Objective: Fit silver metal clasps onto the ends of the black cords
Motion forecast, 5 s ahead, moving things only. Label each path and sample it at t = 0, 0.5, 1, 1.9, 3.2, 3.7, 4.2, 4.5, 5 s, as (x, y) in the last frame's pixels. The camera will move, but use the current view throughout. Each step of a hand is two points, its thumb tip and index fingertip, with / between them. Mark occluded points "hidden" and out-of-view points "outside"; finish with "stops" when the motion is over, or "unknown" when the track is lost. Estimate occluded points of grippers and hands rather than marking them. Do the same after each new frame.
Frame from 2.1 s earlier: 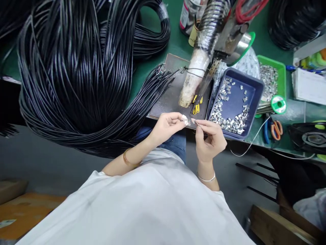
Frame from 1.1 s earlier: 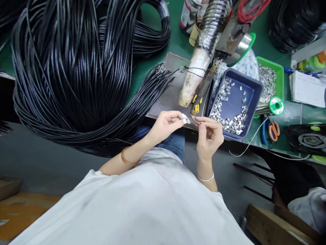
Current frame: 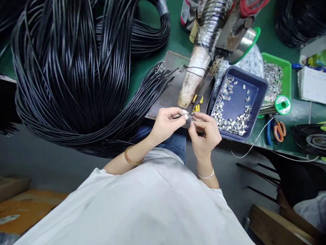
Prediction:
black cord: (176, 117) (176, 117) (176, 120) (176, 118) (175, 118) (175, 115) (175, 117) (176, 124) (175, 129)
silver metal clasp: (190, 117) (189, 117) (192, 122) (190, 117) (190, 118) (190, 115) (190, 116) (191, 123) (189, 124)
left hand: (190, 119)/(190, 118) (190, 118)/(188, 118) (189, 123)/(188, 125) (189, 118)/(188, 121) (189, 120)/(189, 121) (193, 117)/(189, 121) (189, 118)/(189, 121) (192, 126)/(187, 130) (183, 127)/(189, 127)

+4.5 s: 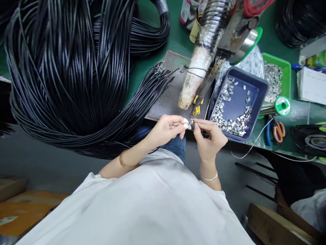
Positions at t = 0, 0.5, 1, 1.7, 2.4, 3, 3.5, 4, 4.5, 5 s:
black cord: (176, 125) (175, 130) (175, 129) (176, 126) (178, 121) (177, 121) (177, 122) (174, 133) (175, 130) hidden
silver metal clasp: (192, 125) (189, 125) (191, 128) (190, 122) (191, 117) (191, 117) (190, 122) (188, 133) (190, 130) hidden
thin piece of solder wire: hidden (206, 106) (206, 110) (208, 107) hidden hidden hidden hidden hidden (239, 90)
left hand: (193, 128)/(187, 131) (184, 128)/(190, 128) (187, 129)/(186, 134) (186, 126)/(188, 125) (188, 120)/(187, 122) (189, 120)/(187, 121) (189, 123)/(186, 125) (187, 136)/(186, 137) (188, 134)/(188, 133) (162, 107)/(162, 98)
right hand: (195, 127)/(195, 127) (193, 126)/(191, 130) (194, 127)/(192, 130) (192, 126)/(192, 125) (192, 123)/(192, 122) (191, 123)/(191, 122) (193, 125)/(194, 126) (222, 138)/(232, 135) (196, 131)/(197, 131) (238, 113)/(240, 114)

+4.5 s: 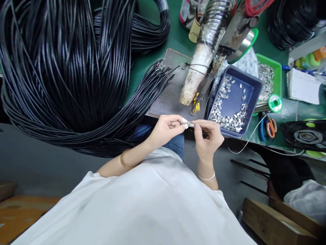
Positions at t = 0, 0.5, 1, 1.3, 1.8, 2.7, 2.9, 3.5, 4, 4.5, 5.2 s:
black cord: hidden hidden (147, 91) (150, 94) (171, 69) (179, 125) (179, 126) (177, 127) (177, 118) (178, 115) (177, 115)
silver metal clasp: hidden hidden hidden hidden (231, 106) (193, 122) (194, 122) (192, 123) (191, 117) (192, 114) (192, 113)
thin piece of solder wire: hidden (237, 88) (237, 79) (236, 82) (236, 85) (210, 96) (210, 96) (208, 98) (208, 100) (210, 98) (212, 96)
left hand: (190, 129)/(189, 128) (163, 103)/(164, 94) (144, 103)/(145, 97) (148, 97)/(144, 95) (173, 76)/(172, 68) (194, 125)/(190, 128) (193, 124)/(191, 128) (190, 125)/(189, 127) (192, 119)/(190, 120) (192, 117)/(191, 118) (190, 116)/(191, 117)
right hand: (197, 126)/(198, 126) (236, 109)/(237, 110) (227, 101)/(228, 102) (229, 106)/(230, 108) (231, 105)/(232, 108) (195, 123)/(194, 122) (195, 124)/(194, 122) (196, 124)/(195, 124) (200, 123)/(199, 121) (193, 122)/(194, 123) (193, 119)/(194, 119)

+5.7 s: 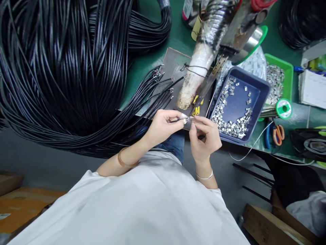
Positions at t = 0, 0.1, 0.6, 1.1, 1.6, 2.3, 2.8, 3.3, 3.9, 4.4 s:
black cord: (174, 120) (174, 120) (173, 120) (173, 128) (173, 131) (175, 122) (175, 121) (176, 160) hidden hidden
black cord: hidden hidden hidden hidden hidden hidden hidden hidden (161, 88) (175, 127)
silver metal clasp: (190, 118) (189, 119) (188, 118) (189, 128) (186, 129) (190, 120) (190, 119) (195, 157) hidden hidden
thin piece of solder wire: (211, 101) (211, 101) (211, 101) (210, 103) (208, 105) (210, 104) (212, 101) (238, 108) (240, 94) (209, 105)
left hand: (188, 122)/(190, 123) (188, 121)/(189, 122) (189, 122)/(189, 122) (187, 128)/(184, 133) (184, 131)/(188, 131) (186, 121)/(185, 126) (188, 120)/(188, 123) (188, 143)/(186, 139) (159, 101)/(157, 97) (188, 128)/(183, 129)
right hand: (192, 126)/(193, 125) (191, 126)/(192, 125) (190, 126)/(191, 126) (196, 126)/(197, 128) (190, 128)/(191, 128) (190, 126)/(191, 126) (190, 124)/(191, 124) (210, 132)/(213, 131) (233, 122)/(234, 124) (206, 130)/(207, 132)

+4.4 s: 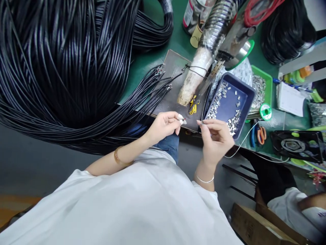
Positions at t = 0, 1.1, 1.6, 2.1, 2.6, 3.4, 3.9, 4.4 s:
black cord: (174, 122) (177, 126) (174, 123) (174, 115) (176, 114) stops
silver metal clasp: (199, 122) (188, 123) (187, 122) (188, 117) (188, 116) stops
thin piece of solder wire: (206, 102) (198, 107) (200, 105) (203, 102) (206, 99) (205, 101) hidden hidden
left hand: (187, 123)/(182, 124) (184, 124)/(184, 129) (191, 124)/(183, 127) (188, 118)/(186, 120) (187, 117)/(186, 119) (187, 116)/(187, 116) (188, 116)/(184, 117) (188, 117)/(185, 118)
right hand: (203, 125)/(204, 127) (192, 126)/(188, 124) (188, 122)/(187, 124) (197, 124)/(196, 124) (188, 124)/(190, 125) (189, 122)/(190, 123) (189, 121)/(190, 120) (190, 120)/(190, 120)

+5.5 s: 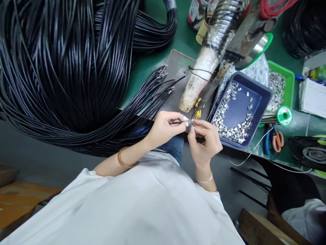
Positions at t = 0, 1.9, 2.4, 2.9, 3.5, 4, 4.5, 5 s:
black cord: (176, 122) (178, 125) (169, 143) hidden hidden hidden hidden hidden
black cord: hidden hidden hidden (162, 113) (184, 159) (177, 127) (178, 132) (178, 133)
silver metal clasp: (191, 122) (194, 126) (186, 139) hidden hidden hidden hidden hidden
silver metal clasp: hidden hidden hidden hidden (226, 127) (226, 131) (193, 129) (193, 132)
thin piece of solder wire: hidden hidden hidden (243, 118) (242, 99) (239, 103) (232, 100) (229, 101)
left hand: (189, 125)/(190, 126) (191, 128)/(190, 131) (173, 136)/(174, 133) (166, 114)/(169, 109) (192, 161)/(192, 166) (190, 128)/(186, 126) (191, 133)/(191, 131) (191, 135)/(192, 133)
right hand: (192, 129)/(192, 129) (200, 132)/(200, 132) unknown

